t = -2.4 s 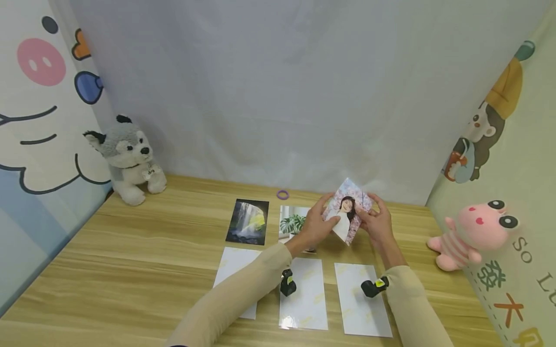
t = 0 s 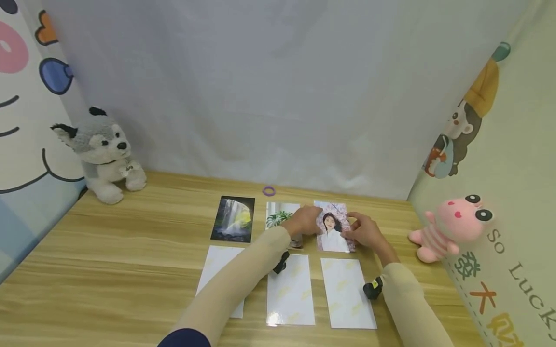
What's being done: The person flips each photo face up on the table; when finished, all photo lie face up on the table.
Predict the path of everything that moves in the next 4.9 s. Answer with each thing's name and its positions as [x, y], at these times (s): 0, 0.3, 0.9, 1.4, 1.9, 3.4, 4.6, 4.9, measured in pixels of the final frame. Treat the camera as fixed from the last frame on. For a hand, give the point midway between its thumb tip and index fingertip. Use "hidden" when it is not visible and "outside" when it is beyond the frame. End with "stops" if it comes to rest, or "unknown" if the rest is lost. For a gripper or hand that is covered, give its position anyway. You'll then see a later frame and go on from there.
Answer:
photo of a green jungle plant: [347, 293] [347, 293] [347, 293] [347, 293] [347, 293] [348, 292] [352, 274] [352, 265]
left hand: [316, 217] [316, 218] [316, 221] [317, 221] [328, 249] [329, 306] [345, 292] [351, 282]
right hand: [337, 221] [337, 222] [337, 223] [341, 220] [347, 226] [346, 252] [353, 239] [357, 234]

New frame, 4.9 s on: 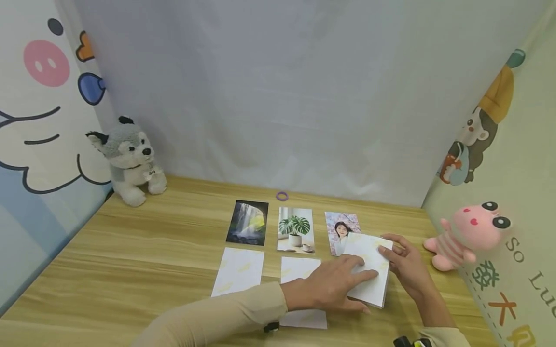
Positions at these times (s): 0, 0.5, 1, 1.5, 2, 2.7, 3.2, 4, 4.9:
photo of a green jungle plant: [365, 270] [364, 265] [363, 254] [363, 255] [357, 255] [354, 246] [352, 240] [349, 244] [349, 271]
left hand: [363, 286] [365, 279] [361, 265] [355, 258] [349, 249] [342, 233] [336, 225] [329, 224] [333, 236]
right hand: [370, 239] [368, 234] [367, 231] [367, 228] [368, 227] [367, 232] [361, 232] [357, 235] [354, 242]

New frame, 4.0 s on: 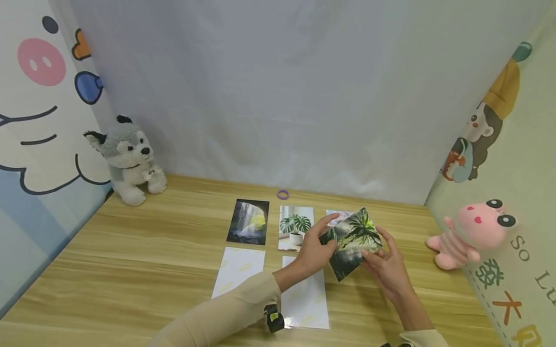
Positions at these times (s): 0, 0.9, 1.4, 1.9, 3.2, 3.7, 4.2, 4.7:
photo of a green jungle plant: [351, 244] [351, 271] [357, 269] [362, 280] [363, 295] stops
left hand: [331, 223] [335, 236] [336, 239] [340, 251] [339, 267] [335, 261] [309, 272] [292, 295]
right hand: [359, 234] [355, 241] [364, 252] [368, 264] [365, 281] [366, 267] [340, 256] [314, 259]

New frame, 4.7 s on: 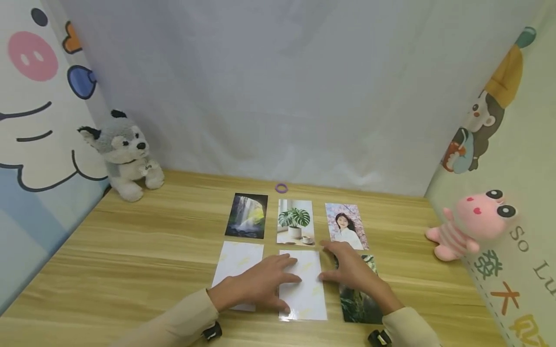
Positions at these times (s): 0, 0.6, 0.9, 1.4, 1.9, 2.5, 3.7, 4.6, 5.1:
photo of people under an aurora: [302, 285] [302, 285] [302, 285] [303, 285] [304, 279] [310, 252] [304, 249] [301, 234] [303, 236]
left hand: [291, 289] [288, 295] [287, 294] [287, 296] [294, 287] [313, 271] [301, 242] [293, 221] [289, 215]
right hand: [313, 253] [308, 248] [309, 241] [304, 247] [309, 240] [317, 220] [314, 216] [313, 222] [310, 224]

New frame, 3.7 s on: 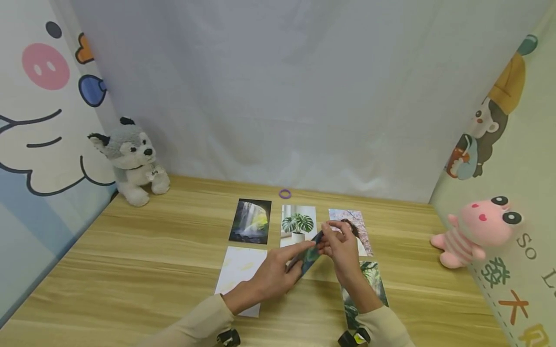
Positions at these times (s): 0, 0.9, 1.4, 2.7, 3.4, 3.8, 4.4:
photo of people under an aurora: [308, 254] [304, 240] [307, 241] [297, 259] [300, 269] [300, 280] [302, 289]
left hand: [305, 247] [296, 226] [293, 220] [293, 226] [292, 237] [292, 250] [293, 260]
right hand: [318, 221] [317, 227] [314, 229] [308, 238] [310, 266] [311, 275] [310, 286]

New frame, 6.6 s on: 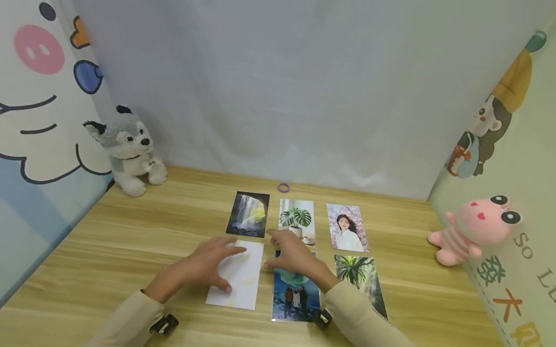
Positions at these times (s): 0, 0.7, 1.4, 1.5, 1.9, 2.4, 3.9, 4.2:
photo with a white back: [236, 275] [236, 275] [235, 274] [235, 275] [236, 274] [236, 273] [257, 227] [257, 229]
left hand: [238, 264] [233, 274] [234, 274] [233, 274] [233, 272] [233, 270] [251, 237] [252, 236]
right hand: [262, 243] [251, 246] [249, 245] [250, 243] [250, 233] [248, 239] [266, 203] [266, 203]

